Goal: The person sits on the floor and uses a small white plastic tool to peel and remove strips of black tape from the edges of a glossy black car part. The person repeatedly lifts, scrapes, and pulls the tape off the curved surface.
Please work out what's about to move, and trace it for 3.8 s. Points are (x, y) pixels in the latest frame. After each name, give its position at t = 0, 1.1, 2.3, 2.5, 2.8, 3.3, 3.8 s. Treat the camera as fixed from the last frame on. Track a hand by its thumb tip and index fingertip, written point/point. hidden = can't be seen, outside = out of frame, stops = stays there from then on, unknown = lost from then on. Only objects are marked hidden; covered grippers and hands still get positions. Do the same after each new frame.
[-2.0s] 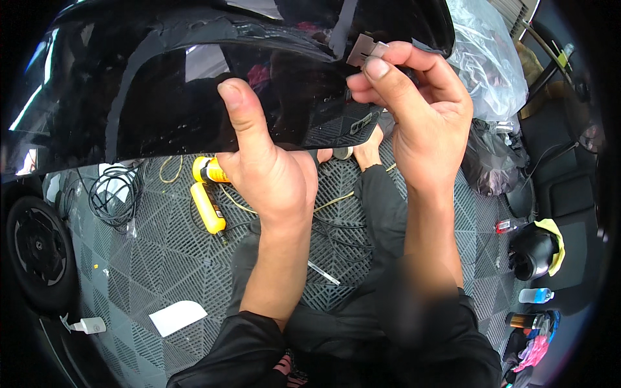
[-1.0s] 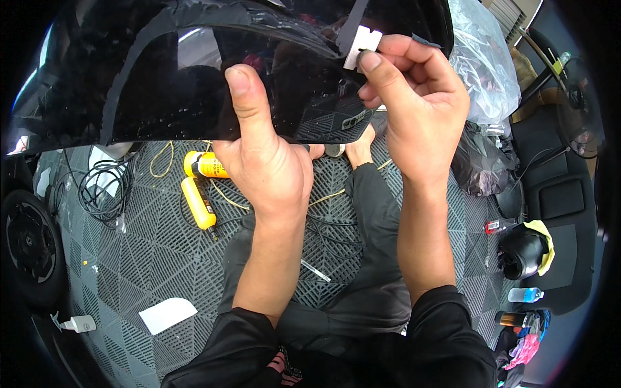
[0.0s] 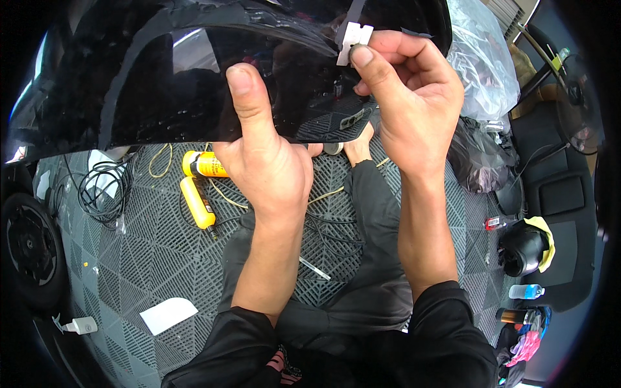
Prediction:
glossy black car panel: (239, 59) (239, 55) (235, 57) (235, 58) (233, 59) (226, 53) (223, 55)
left hand: (234, 76)/(263, 47) (219, 72)/(265, 41) (205, 67)/(281, 74) (210, 69)/(283, 70) (212, 72)/(277, 64) (203, 76)/(264, 51) (194, 84)/(251, 39)

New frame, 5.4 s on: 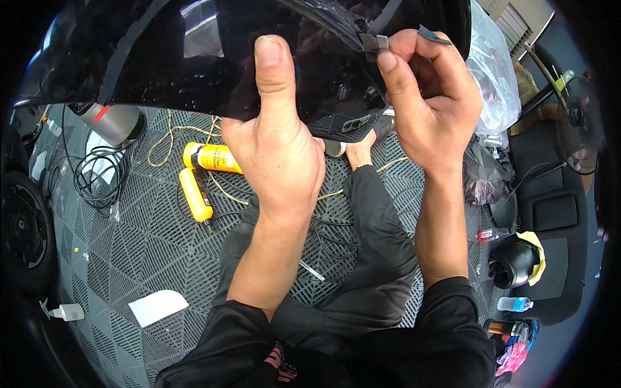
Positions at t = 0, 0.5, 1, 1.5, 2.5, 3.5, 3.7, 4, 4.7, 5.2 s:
glossy black car panel: (254, 42) (255, 33) (255, 34) (256, 36) (248, 31) (244, 30) (245, 30) (245, 31) (238, 35) (235, 31)
small razor blade scraper: (374, 46) (370, 39) (372, 41) (374, 43) (365, 37) (364, 30) (369, 31) (369, 31) (372, 33) (363, 29)
left hand: (230, 62)/(279, 27) (253, 43)/(281, 23) (252, 37)/(278, 12) (270, 49)/(278, 21) (266, 44)/(279, 54) (279, 46)/(297, 70) (281, 47)/(302, 72) (285, 47)/(307, 77) (289, 41)/(311, 61) (278, 38)/(308, 65)
right hand: (385, 56)/(395, 42) (383, 50)/(393, 35) (383, 51)/(394, 35) (384, 54)/(395, 38) (375, 53)/(385, 38) (379, 44)/(390, 25) (384, 47)/(395, 27) (382, 48)/(396, 26) (383, 45)/(391, 33) (374, 40)/(382, 31)

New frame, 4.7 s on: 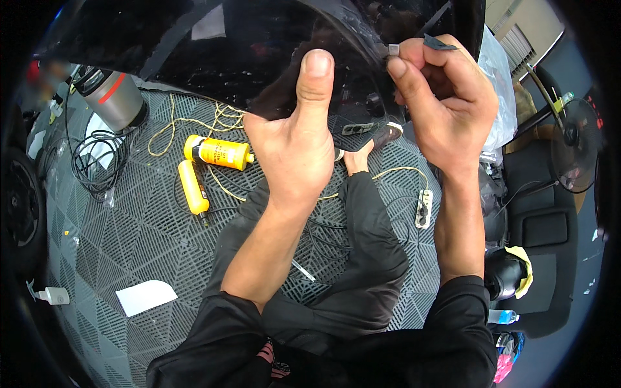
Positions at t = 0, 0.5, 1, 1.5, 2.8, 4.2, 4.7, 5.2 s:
glossy black car panel: (268, 39) (265, 35) (263, 30) (265, 25) (260, 27) (266, 21) (260, 20) (245, 20)
left hand: (316, 52)/(331, 72) (305, 48)/(327, 76) (297, 53)/(301, 43) (303, 52)/(321, 88) (315, 59)/(329, 68) (305, 57)/(315, 60) (300, 53)/(319, 74) (289, 59)/(302, 55)
right hand: (396, 65)/(404, 55) (389, 59)/(397, 52) (386, 58)/(394, 41) (389, 57)/(393, 45) (388, 60)/(396, 47) (395, 61)/(408, 42) (403, 59)/(412, 44) (402, 45)/(391, 20)

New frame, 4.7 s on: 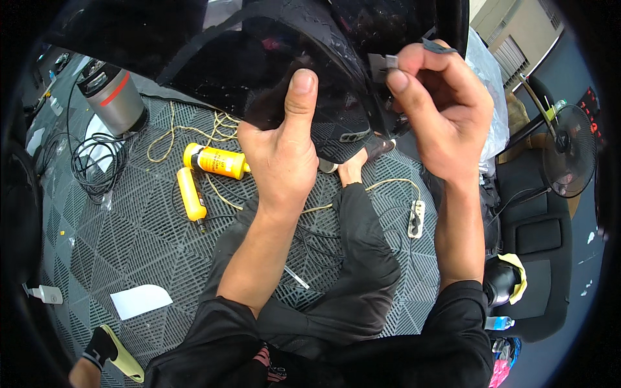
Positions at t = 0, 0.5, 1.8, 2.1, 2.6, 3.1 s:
glossy black car panel: (267, 40) (253, 39) (297, 44) stops
small razor blade scraper: (382, 67) (378, 61) (378, 55) (377, 55) stops
left hand: (301, 72)/(317, 90) (291, 77)/(303, 73) (271, 46)/(311, 33) (277, 47)/(313, 34) unknown
right hand: (392, 78)/(400, 64) (390, 65)/(382, 42) (394, 72)/(399, 54) (393, 71)/(398, 53) (387, 70)/(394, 53) (386, 73)/(396, 59)

